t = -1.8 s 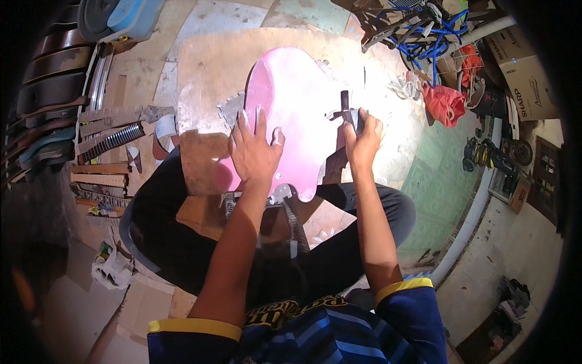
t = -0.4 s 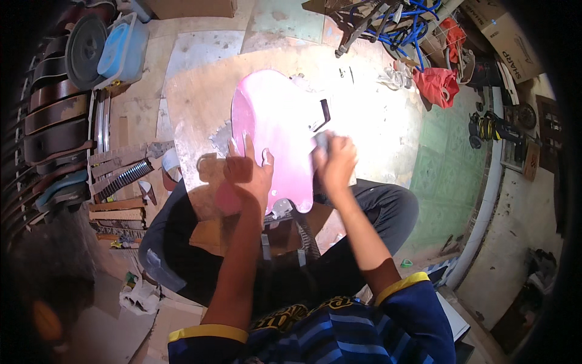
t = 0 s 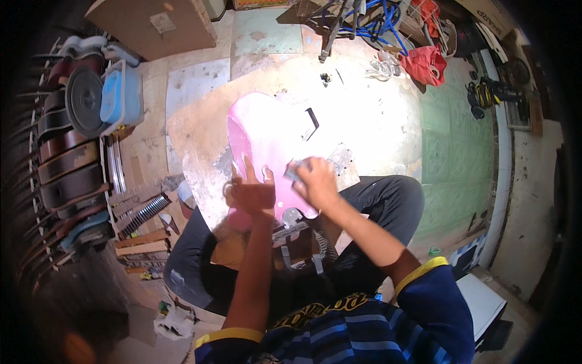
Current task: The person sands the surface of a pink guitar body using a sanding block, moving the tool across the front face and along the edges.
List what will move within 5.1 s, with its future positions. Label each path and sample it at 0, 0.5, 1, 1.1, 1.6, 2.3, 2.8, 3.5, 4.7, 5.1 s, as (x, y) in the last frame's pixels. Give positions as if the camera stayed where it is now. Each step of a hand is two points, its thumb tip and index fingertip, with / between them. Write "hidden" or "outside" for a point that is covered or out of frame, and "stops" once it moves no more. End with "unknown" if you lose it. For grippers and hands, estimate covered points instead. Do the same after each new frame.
gray sanding block: (295, 171) (340, 114) (386, 126) (385, 123) (388, 122) (383, 123) (380, 122) (380, 121) (347, 120) (328, 124)
left hand: (264, 167)/(245, 155) (265, 166)/(241, 154) (346, 155)/(332, 129) (349, 150)/(337, 123) (292, 149)/(270, 132) (316, 191)/(311, 165) (266, 180)/(247, 163) (331, 162)/(321, 139) (228, 176)/(211, 162) (226, 189)/(221, 194)
right hand: (300, 175)/(300, 158) (338, 126)/(344, 112) (379, 126)/(388, 116) (380, 126)/(389, 114) (384, 124)/(390, 112) (379, 124)/(385, 112) (377, 124)/(383, 112) (376, 127)/(383, 113) (344, 123)/(351, 113) (327, 127)/(332, 114)

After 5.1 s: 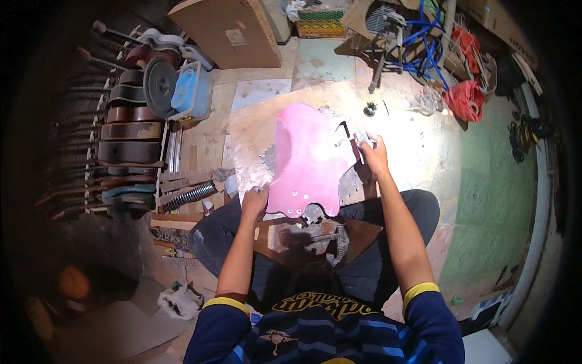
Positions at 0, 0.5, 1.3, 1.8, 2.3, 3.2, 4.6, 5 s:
pink guitar body: (308, 159) (312, 166) (317, 171) (321, 176) stops
gray sanding block: (364, 140) (356, 188) (344, 173) (357, 145) (357, 136) (358, 153) (361, 155) (340, 147)
gray foam puzzle mat: (268, 159) (283, 146) (297, 139) stops
left hand: (268, 182)/(263, 187) (266, 164)/(255, 161) (312, 168)/(299, 151) (321, 175)/(311, 153) (321, 174)/(310, 153) unknown
right hand: (362, 142)/(368, 133) (351, 190)/(365, 179) (344, 179)/(347, 158) (355, 149)/(359, 135) (354, 148)/(359, 133) (355, 156)/(362, 141) (353, 159)/(360, 142) (337, 154)/(339, 136)

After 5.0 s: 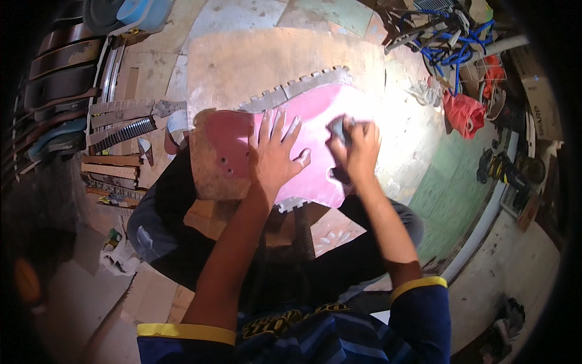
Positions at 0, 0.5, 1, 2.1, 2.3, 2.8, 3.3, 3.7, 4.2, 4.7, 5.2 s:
gray sanding block: (343, 129) (358, 84) (332, 125) (329, 127) (359, 83) (338, 116) (332, 122) (344, 107) (355, 95) (312, 138) (357, 107)
left hand: (306, 151)/(299, 121) (307, 151)/(301, 118) (308, 150)/(300, 119) (310, 151)/(296, 117) (310, 152)/(297, 117) (309, 151)/(294, 116) (307, 149)/(294, 116) (301, 145)/(296, 116) (296, 143)/(297, 116) stops
right hand: (335, 135)/(347, 115) (344, 100)/(357, 85) (329, 126)/(340, 108) (328, 133)/(338, 115) (346, 97)/(359, 84) (331, 123)/(342, 106) (330, 126)/(340, 108) (336, 116)/(348, 99) (339, 110)/(353, 97) (314, 142)/(324, 125) (348, 117)/(360, 103)

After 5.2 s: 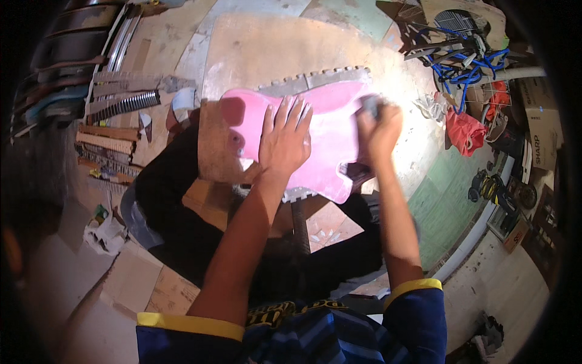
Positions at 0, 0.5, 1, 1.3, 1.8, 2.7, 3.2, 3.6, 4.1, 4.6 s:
gray sanding block: (372, 107) (378, 115) (371, 146) (372, 142) (375, 127) (374, 107) (359, 136) (363, 120) (370, 82) (358, 136)
right hand: (362, 116)/(376, 105) (369, 124)/(385, 116) (363, 142)/(379, 132) (364, 142)/(381, 131) (367, 125)/(385, 115) (359, 119)/(377, 110) (350, 137)/(367, 125) (350, 126)/(366, 113) (357, 97)/(374, 83) (348, 141)/(365, 129)

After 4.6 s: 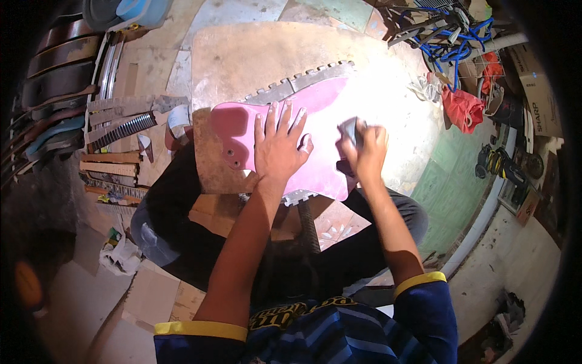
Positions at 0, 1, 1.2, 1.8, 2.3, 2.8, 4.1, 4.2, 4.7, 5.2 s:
gray sanding block: (352, 131) (367, 104) (368, 109) (371, 143) (375, 112) (371, 106) (359, 135) (369, 103) (365, 114) (322, 138)
right hand: (343, 138)/(359, 123) (359, 111)/(375, 98) (359, 120)/(375, 106) (371, 147)/(374, 129) (375, 126)/(378, 108) (371, 125)/(376, 107) (358, 141)/(367, 126) (365, 117)/(374, 102) (359, 121)/(368, 105) (330, 142)/(332, 124)

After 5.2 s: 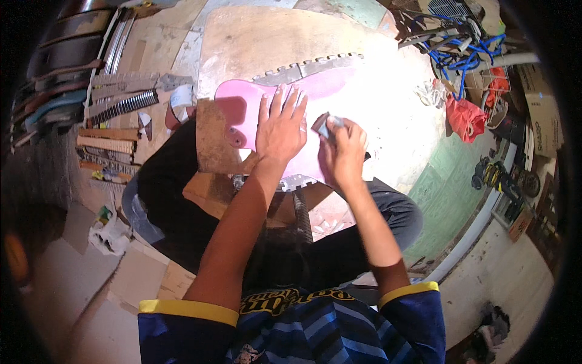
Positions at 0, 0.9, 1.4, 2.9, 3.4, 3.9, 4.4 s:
gray sanding block: (326, 126) (430, 154) (433, 146) (425, 140) (426, 139) (426, 139) (418, 136)
left hand: (302, 119)/(305, 94) (344, 115)/(340, 87) (354, 83)/(357, 61) (340, 132)/(343, 102) (328, 95)/(320, 67) (251, 95)/(243, 69) (315, 161)/(317, 132)
right hand: (335, 132)/(339, 113) (427, 152)/(438, 147) (431, 145)/(439, 142) (423, 141)/(431, 137) (424, 140)/(432, 135) (424, 141)/(433, 134) (417, 136)/(426, 131)

